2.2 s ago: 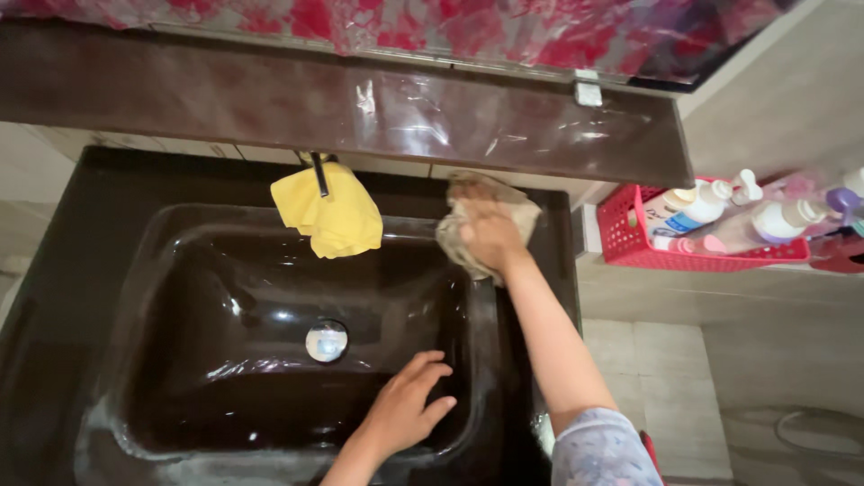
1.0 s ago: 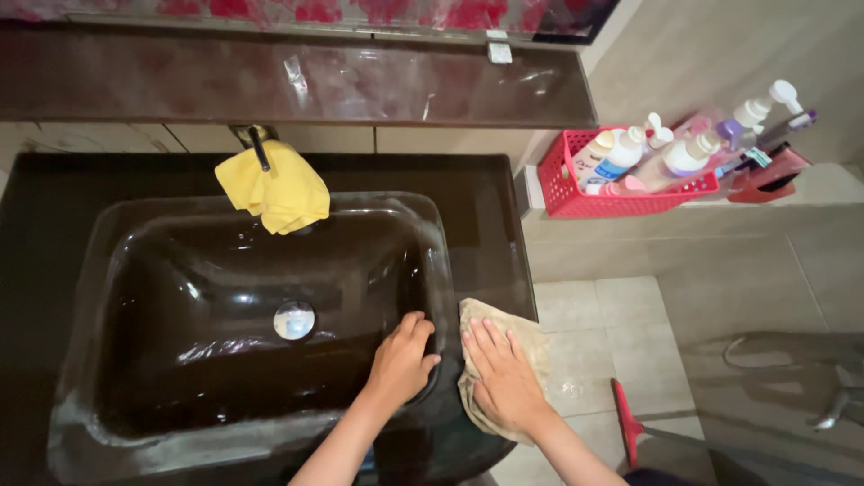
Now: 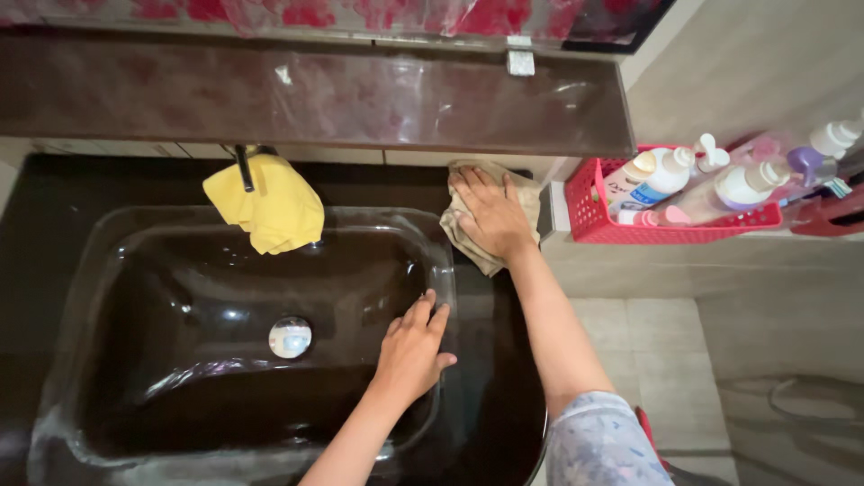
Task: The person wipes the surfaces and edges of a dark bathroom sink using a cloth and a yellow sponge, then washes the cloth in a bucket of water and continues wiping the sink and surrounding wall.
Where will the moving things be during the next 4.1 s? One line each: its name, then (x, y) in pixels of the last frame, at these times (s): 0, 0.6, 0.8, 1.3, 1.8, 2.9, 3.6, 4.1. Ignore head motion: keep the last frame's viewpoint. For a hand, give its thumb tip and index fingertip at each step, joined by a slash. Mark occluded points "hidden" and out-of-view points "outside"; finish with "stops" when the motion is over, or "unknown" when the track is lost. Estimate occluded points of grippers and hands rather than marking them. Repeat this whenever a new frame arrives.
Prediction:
beige cleaning cloth: (490, 216) (509, 342) (510, 351) (491, 268) (489, 212) (521, 397) (511, 458) (464, 366)
left hand: (450, 359)/(444, 303) (483, 327)/(480, 286) (484, 339)/(487, 310) (466, 264)/(460, 229) (468, 201)/(455, 169) (494, 413)/(492, 369) (478, 436)/(476, 423) (423, 416)/(402, 361)
right hand: (459, 219)/(456, 178) (472, 356)/(472, 312) (478, 363)/(490, 321) (472, 283)/(475, 231) (474, 205)/(464, 174) (499, 413)/(492, 366) (498, 422)/(494, 395) (423, 386)/(424, 332)

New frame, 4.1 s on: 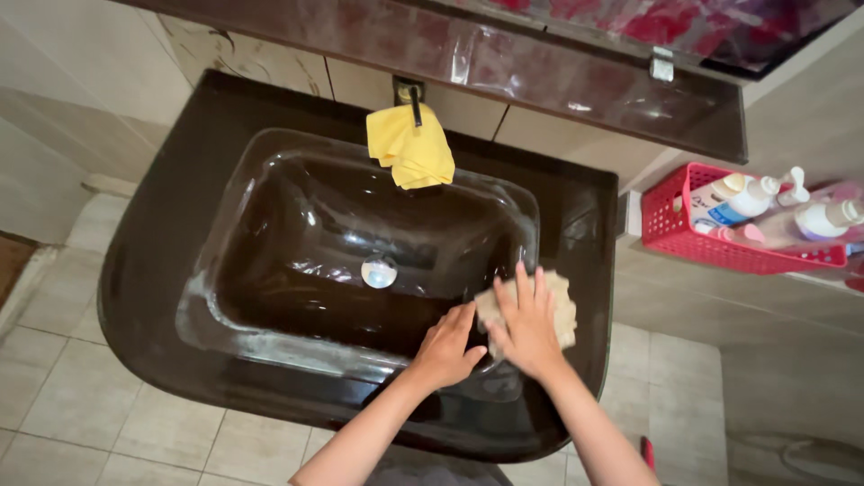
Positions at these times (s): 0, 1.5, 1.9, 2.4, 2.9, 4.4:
beige cleaning cloth: (528, 313) (553, 334) (558, 246) (553, 293) (526, 388) (316, 407)
left hand: (483, 348)/(471, 301) (524, 349)/(529, 325) (555, 259)/(550, 225) (545, 310)/(538, 292) (502, 417)/(514, 390) (306, 430)/(289, 391)
right hand: (487, 323)/(497, 279) (544, 337)/(550, 301) (566, 248)/(575, 217) (568, 299)/(582, 267) (533, 404)/(560, 377) (345, 447)/(328, 396)

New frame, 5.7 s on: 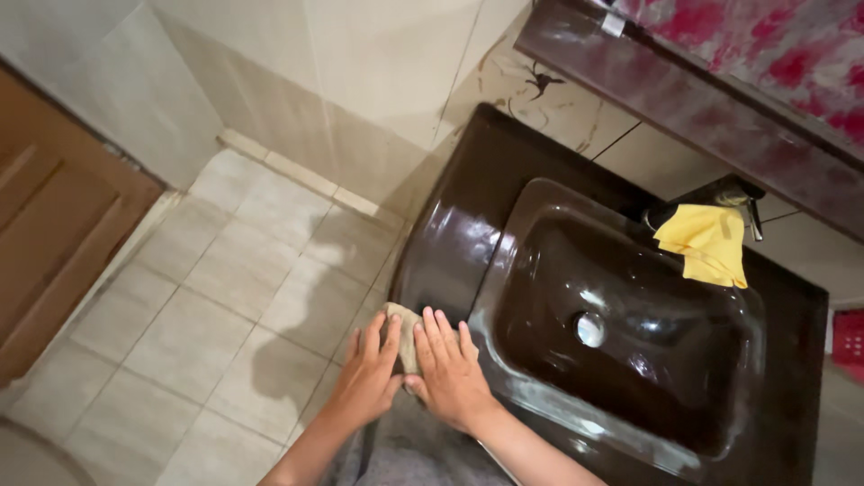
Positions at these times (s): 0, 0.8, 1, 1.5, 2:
beige cleaning cloth: (405, 337) (457, 198) (462, 176) (576, 169) (536, 168)
left hand: (405, 378)/(396, 318) (453, 214)/(444, 167) (461, 189)/(453, 152) (496, 192)/(488, 162) (513, 283)/(505, 248)
right hand: (408, 379)/(421, 327) (460, 208)/(468, 171) (467, 182)/(476, 147) (592, 144)/(604, 139) (548, 174)/(557, 159)

